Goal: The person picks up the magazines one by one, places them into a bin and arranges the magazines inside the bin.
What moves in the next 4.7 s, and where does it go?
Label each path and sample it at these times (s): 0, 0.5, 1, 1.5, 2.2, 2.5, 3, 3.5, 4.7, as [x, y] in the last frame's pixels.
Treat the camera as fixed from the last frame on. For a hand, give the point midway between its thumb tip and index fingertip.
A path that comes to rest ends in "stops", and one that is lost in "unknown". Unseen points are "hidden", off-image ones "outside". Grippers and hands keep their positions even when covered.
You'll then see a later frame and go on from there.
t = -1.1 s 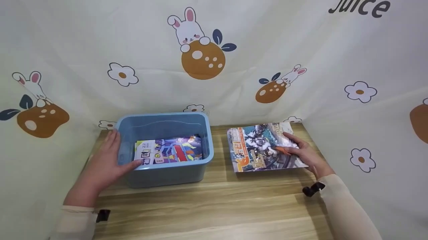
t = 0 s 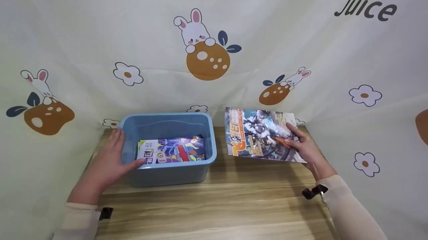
magazine with teal and orange illustrated cover: [263, 135] [251, 130] [234, 129] [211, 128] [191, 133] [187, 133] [176, 133] [170, 135] [167, 137]
right hand: [283, 133] [272, 128] [257, 125] [236, 124] [214, 126] [209, 126] [199, 126] [191, 127] [185, 127]

